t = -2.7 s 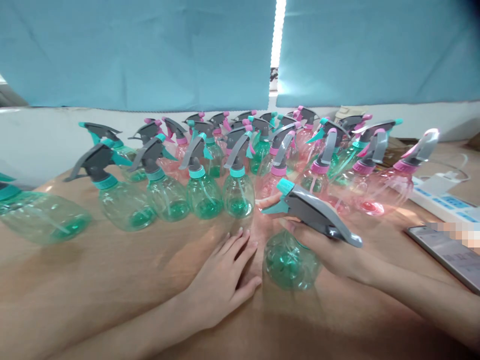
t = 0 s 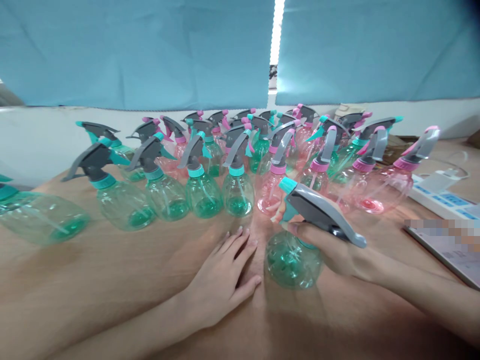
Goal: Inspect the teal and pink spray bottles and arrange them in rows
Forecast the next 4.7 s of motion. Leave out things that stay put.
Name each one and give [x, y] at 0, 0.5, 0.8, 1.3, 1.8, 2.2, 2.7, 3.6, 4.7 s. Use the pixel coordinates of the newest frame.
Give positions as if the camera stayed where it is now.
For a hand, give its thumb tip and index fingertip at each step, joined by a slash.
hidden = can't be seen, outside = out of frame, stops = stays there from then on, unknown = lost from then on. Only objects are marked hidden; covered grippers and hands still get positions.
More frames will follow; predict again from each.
teal spray bottle with grey head: [298, 245] [297, 246] [297, 247] [297, 246] [296, 247] [239, 263] [24, 327] [55, 228] [66, 216]
teal spray bottle with grey head: [118, 195] [118, 195] [118, 195] [118, 195] [118, 195] [118, 195] [118, 195] [118, 195] [111, 220]
left hand: [259, 279]/[258, 243] [259, 279]/[258, 243] [260, 279]/[258, 243] [259, 278]/[258, 244] [259, 277]/[258, 243] [235, 303]/[230, 253] unknown
right hand: [289, 226]/[303, 240] [291, 228]/[277, 227] [286, 226]/[258, 202] [288, 226]/[262, 203] [287, 226]/[266, 209] [222, 232]/[213, 217] outside [90, 216]/[117, 184] [90, 224]/[113, 202]

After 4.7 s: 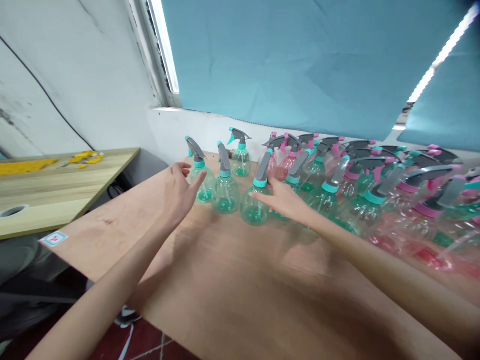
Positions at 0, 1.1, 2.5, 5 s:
teal spray bottle with grey head: [257, 195] [279, 226] [458, 295] hidden
left hand: [205, 173]/[193, 168] [202, 185]/[185, 173] [443, 359]/[398, 266] [421, 340]/[383, 271]
right hand: [253, 194]/[257, 182] [276, 236]/[271, 213] outside unknown

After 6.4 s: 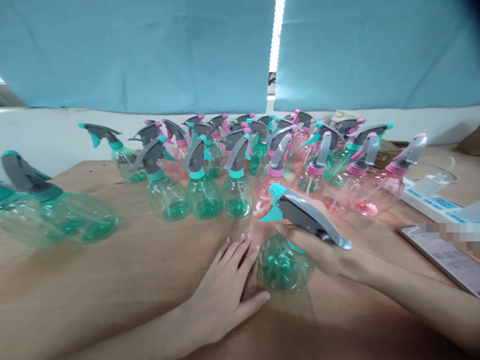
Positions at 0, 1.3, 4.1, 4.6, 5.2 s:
right hand: [288, 233]/[293, 231] [270, 224]/[259, 213] [284, 228]/[286, 232] [277, 227]/[256, 209] [274, 231]/[252, 210]

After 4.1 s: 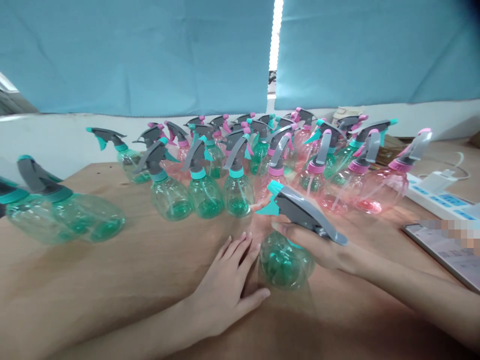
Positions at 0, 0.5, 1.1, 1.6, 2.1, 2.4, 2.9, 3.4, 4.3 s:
right hand: [281, 226]/[283, 230] [275, 225]/[254, 208] [272, 230]/[251, 209] [268, 238]/[247, 202] [267, 237]/[247, 200] [267, 236]/[248, 204] [280, 237]/[260, 223] [277, 234]/[266, 227] [271, 233]/[248, 213]

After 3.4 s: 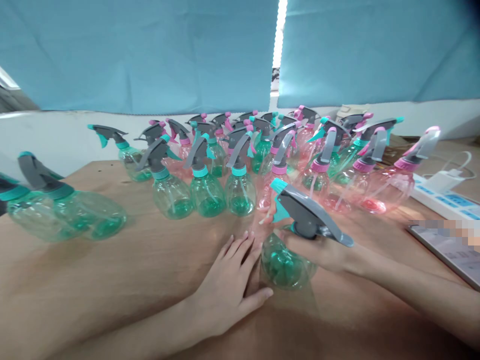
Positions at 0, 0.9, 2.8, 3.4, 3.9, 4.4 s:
teal spray bottle with grey head: [293, 246] [291, 246] [291, 246] [291, 246] [287, 249] [215, 278]
left hand: [273, 295]/[263, 246] [273, 295]/[262, 243] [272, 295]/[264, 246] [272, 294]/[263, 246] [265, 289]/[260, 242] [231, 311]/[211, 251]
right hand: [282, 233]/[270, 225] [275, 232]/[252, 211] [279, 232]/[273, 235] [275, 233]/[255, 212] [267, 233]/[253, 235] [164, 277]/[166, 236]

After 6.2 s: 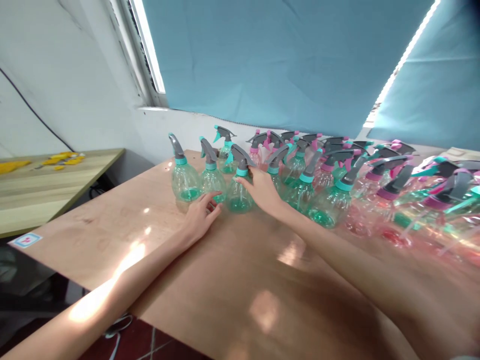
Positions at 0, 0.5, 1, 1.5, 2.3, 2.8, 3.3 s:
teal spray bottle with grey head: [273, 175] [273, 175] [273, 175] [271, 177] [279, 179] [277, 183] [306, 220]
left hand: [221, 204]/[223, 195] [224, 206]/[226, 199] [236, 214]/[236, 209] [276, 189]/[263, 168] [290, 187]/[267, 175] [288, 195]/[265, 190] [322, 239]/[285, 220]
right hand: [238, 177]/[237, 172] [242, 177]/[247, 160] [274, 182]/[277, 175] [288, 191]/[285, 178] [302, 196]/[300, 190] [298, 199]/[298, 185] [321, 229]/[317, 203]

